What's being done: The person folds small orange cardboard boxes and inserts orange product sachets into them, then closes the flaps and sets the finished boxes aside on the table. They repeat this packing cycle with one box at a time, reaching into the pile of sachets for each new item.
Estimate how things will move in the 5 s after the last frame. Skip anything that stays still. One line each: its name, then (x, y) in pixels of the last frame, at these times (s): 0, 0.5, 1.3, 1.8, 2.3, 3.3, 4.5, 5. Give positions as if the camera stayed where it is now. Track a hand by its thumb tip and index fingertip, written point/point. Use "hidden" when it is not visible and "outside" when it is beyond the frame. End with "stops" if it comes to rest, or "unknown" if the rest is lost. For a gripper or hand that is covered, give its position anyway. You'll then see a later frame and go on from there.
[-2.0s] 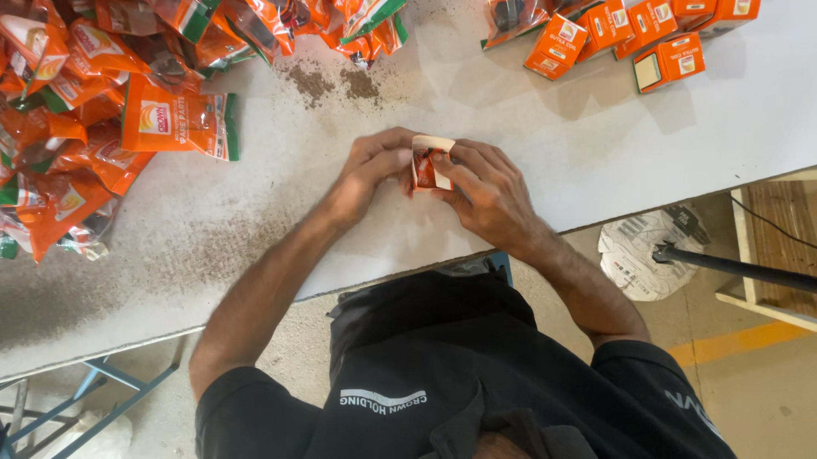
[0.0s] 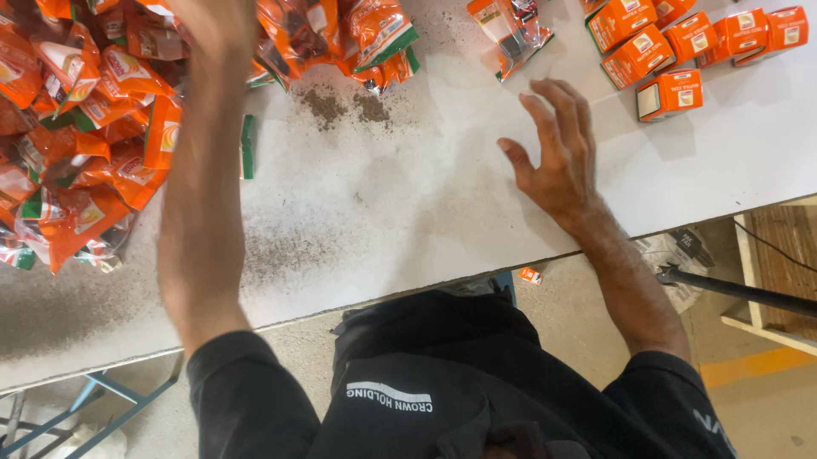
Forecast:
small orange cardboard box: hidden hidden (489, 160) (473, 177) (436, 161) (398, 148) (427, 143) (518, 61)
orange and green sachet: hidden hidden (429, 131) (432, 171) (436, 166) hidden hidden hidden
right hand: (497, 139)/(524, 92) (462, 163)/(460, 114) (489, 190)/(504, 141) (467, 200)/(476, 159) (446, 191)/(449, 144) (415, 170)/(406, 142) (443, 167)/(433, 114) (419, 179)/(445, 106)

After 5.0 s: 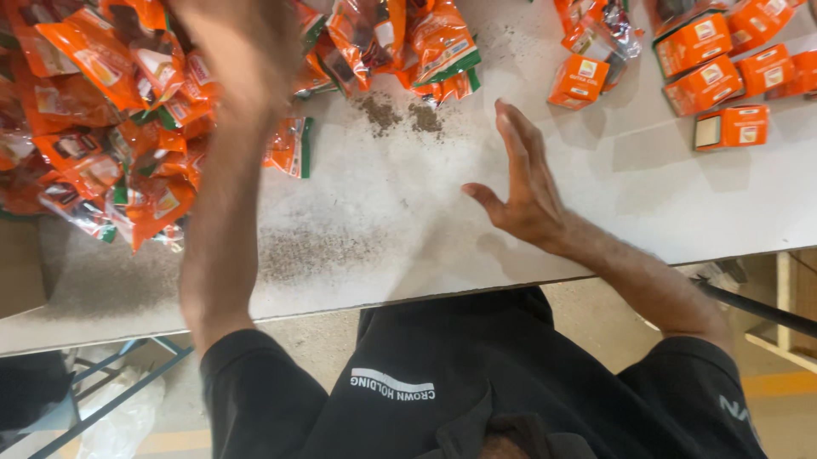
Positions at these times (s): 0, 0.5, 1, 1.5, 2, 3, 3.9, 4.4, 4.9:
small orange cardboard box: hidden (471, 175) (466, 178) (473, 176) (450, 171) (456, 179) (457, 175) (608, 129) (669, 96)
orange and green sachet: (446, 84) (467, 59) (426, 136) (453, 176) (444, 169) hidden hidden hidden hidden
right hand: (463, 186)/(499, 121) (467, 199)/(473, 151) (457, 203)/(464, 154) (460, 191)/(461, 155) (452, 201)/(462, 149) (465, 190)/(476, 161) (453, 199)/(457, 140) (598, 146)/(636, 98) (481, 183)/(520, 114)

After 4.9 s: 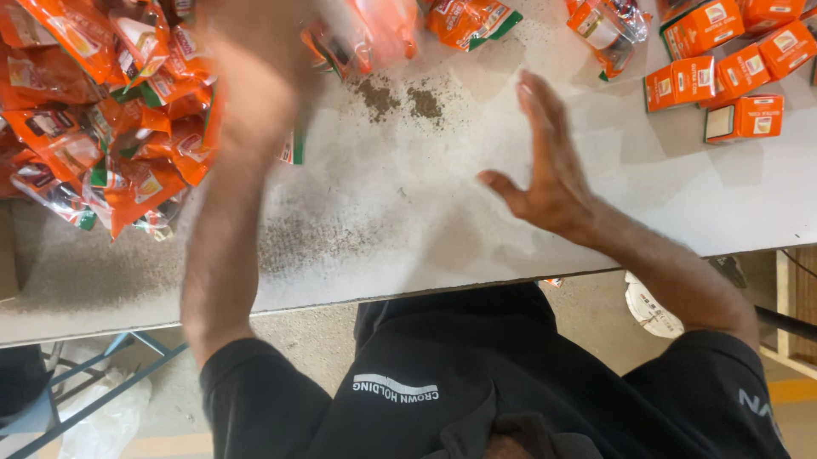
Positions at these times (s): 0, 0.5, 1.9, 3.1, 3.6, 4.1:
small orange cardboard box: hidden (444, 169) (442, 160) (457, 165) (587, 51) (604, 53)
left hand: (297, 20)/outside (369, 73)/(356, 1) (441, 159)/(442, 149) (445, 183)/(440, 174) (375, 95)/(386, 62) unknown
right hand: (483, 172)/(525, 98) (451, 192)/(449, 144) (450, 191)/(457, 146) (451, 189)/(472, 156) (508, 128)/(524, 90) (482, 154)/(514, 88)

